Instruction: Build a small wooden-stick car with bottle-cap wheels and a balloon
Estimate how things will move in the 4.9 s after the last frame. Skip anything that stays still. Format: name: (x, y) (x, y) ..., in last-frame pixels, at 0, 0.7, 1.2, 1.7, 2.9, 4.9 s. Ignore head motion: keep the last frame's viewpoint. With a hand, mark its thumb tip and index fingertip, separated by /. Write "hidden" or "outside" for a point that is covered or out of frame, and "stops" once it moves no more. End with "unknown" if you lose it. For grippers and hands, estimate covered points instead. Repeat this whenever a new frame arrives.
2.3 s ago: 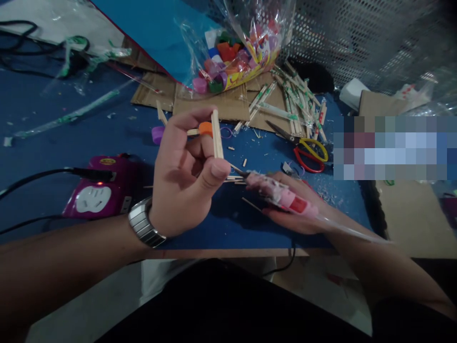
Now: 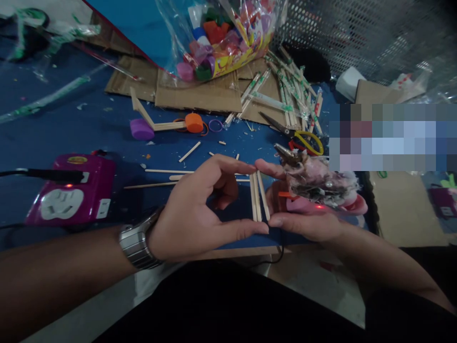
pink hot glue gun: (319, 189) (319, 190) (318, 190) (317, 191) (322, 190) (301, 160)
left hand: (268, 237)/(256, 173) (266, 231)/(256, 174) (270, 233)/(255, 175) (270, 233)/(253, 177) (264, 235)/(255, 174) (261, 224)/(258, 178)
right hand: (261, 224)/(244, 181) (261, 226)/(258, 210) unknown

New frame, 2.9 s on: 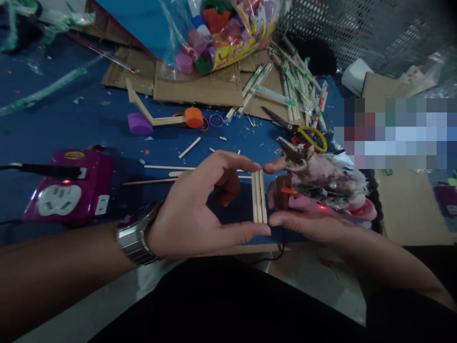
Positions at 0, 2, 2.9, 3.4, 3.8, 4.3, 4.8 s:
pink hot glue gun: (327, 187) (305, 156) (297, 166) (297, 168) stops
left hand: (266, 233)/(257, 170) (262, 221)/(260, 174) (262, 218)/(258, 178) (267, 217)/(256, 170) stops
right hand: (257, 223)/(261, 193) (268, 177)/(272, 179) (256, 195)/(273, 200) (252, 199)/(274, 204) (255, 204)/(268, 204) (253, 205)/(271, 206) (253, 208)/(273, 208)

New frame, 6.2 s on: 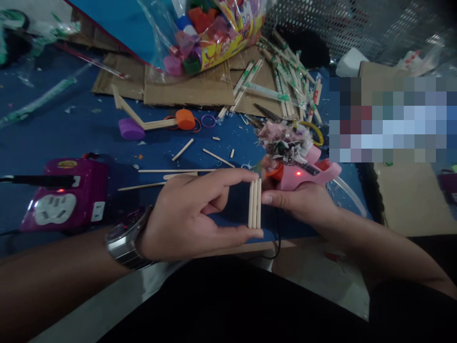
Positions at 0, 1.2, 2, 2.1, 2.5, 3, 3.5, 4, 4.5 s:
pink hot glue gun: (294, 159) (288, 157) (265, 144) (265, 143) (271, 152) (267, 171) stops
panel of glued wooden sticks: (255, 203) (255, 206) (255, 205) (253, 205) (252, 220) (255, 236) (252, 228) (252, 221) (251, 219)
short wooden stick: (259, 204) (259, 207) (259, 206) (257, 205) (256, 220) (260, 238) (256, 230) (256, 222) (255, 220)
left hand: (262, 224)/(254, 180) (263, 235)/(255, 180) (258, 227)/(263, 183) (254, 224)/(260, 182) (254, 243)/(257, 198) (257, 259)/(264, 212) (254, 250)/(257, 205) (256, 241)/(258, 202) (254, 237)/(255, 199)
right hand: (254, 194)/(270, 197) (258, 184)/(265, 184) (266, 164)/(267, 142) (265, 165)/(266, 142) (274, 173)/(271, 151) (301, 206)/(284, 183) (280, 192)/(253, 202) (276, 192)/(261, 198) (275, 190)/(260, 195)

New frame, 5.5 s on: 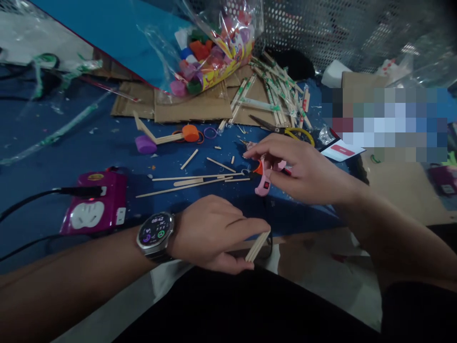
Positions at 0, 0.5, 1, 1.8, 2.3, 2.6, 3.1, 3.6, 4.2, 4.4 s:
panel of glued wooden sticks: (258, 246) (258, 250) (258, 251) (258, 250) (258, 248) (252, 227) (256, 203) (254, 205) (253, 206) (249, 198)
short wooden stick: (261, 247) (261, 251) (261, 252) (261, 251) (262, 249) (257, 227) (260, 204) (258, 205) (256, 207) (252, 198)
tiny wooden stick offcut: (218, 148) (218, 148) (218, 148) (217, 147) (214, 145) (229, 143) (248, 131) (243, 151) (251, 131) (258, 125)
left hand: (258, 264)/(266, 228) (254, 268)/(267, 231) (255, 268)/(268, 230) (256, 269)/(267, 231) (257, 268)/(267, 228) (262, 256)/(259, 200) (258, 227)/(259, 186) (253, 229)/(266, 219) (259, 227)/(254, 186) (254, 218)/(248, 178)
right hand: (267, 172)/(244, 161) (251, 164)/(230, 155) (236, 149)/(218, 144) (231, 147)/(218, 149) (233, 148)/(218, 146) (245, 154)/(234, 144) (265, 178)/(253, 131) (268, 211)/(243, 154) (255, 172)/(251, 134) (258, 177)/(258, 127)

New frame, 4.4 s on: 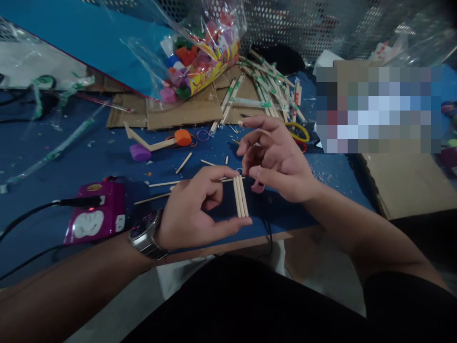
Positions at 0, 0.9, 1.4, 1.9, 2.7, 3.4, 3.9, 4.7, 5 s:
panel of glued wooden sticks: (241, 196) (237, 185) (243, 200) (231, 201) stops
short wooden stick: (244, 196) (241, 185) (246, 200) (233, 202) stops
tiny wooden stick offcut: (241, 122) (231, 130) (235, 129) (234, 140) (215, 162) (215, 162) hidden hidden hidden
left hand: (249, 216)/(238, 177) (249, 208)/(234, 165) (244, 214)/(243, 184) (239, 208)/(236, 184) (216, 168)/(215, 156) (213, 162)/(212, 160) (205, 150)/(205, 139) (217, 166)/(225, 146) (217, 165)/(224, 150)
right hand: (247, 174)/(243, 124) (239, 197)/(234, 133) (245, 182)/(240, 131) (253, 166)/(239, 138) (254, 178)/(223, 162) (255, 178)/(227, 161) (253, 171)/(226, 141) (248, 175)/(224, 147) (249, 175)/(224, 147)

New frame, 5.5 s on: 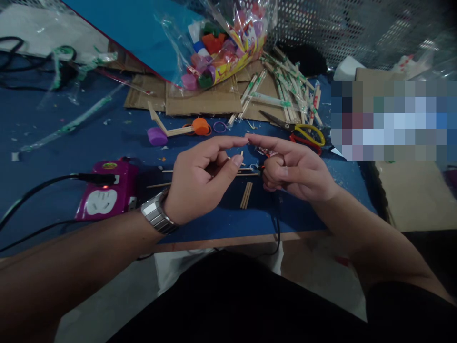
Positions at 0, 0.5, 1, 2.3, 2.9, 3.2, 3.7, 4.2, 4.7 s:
left hand: (240, 159)/(251, 144) (241, 161)/(253, 147) (250, 165)/(256, 162) (249, 168)/(253, 146) (251, 173)/(255, 141) (226, 137)/(236, 143) (235, 141)/(235, 155) (231, 143)/(228, 171) (251, 162)/(240, 182)
right hand: (270, 172)/(246, 137) (273, 174)/(247, 135) (274, 178)/(245, 138) (254, 179)/(239, 146) (257, 172)/(244, 140) (260, 163)/(251, 147) (247, 193)/(244, 183) (237, 214)/(235, 180) (240, 209)/(237, 180)

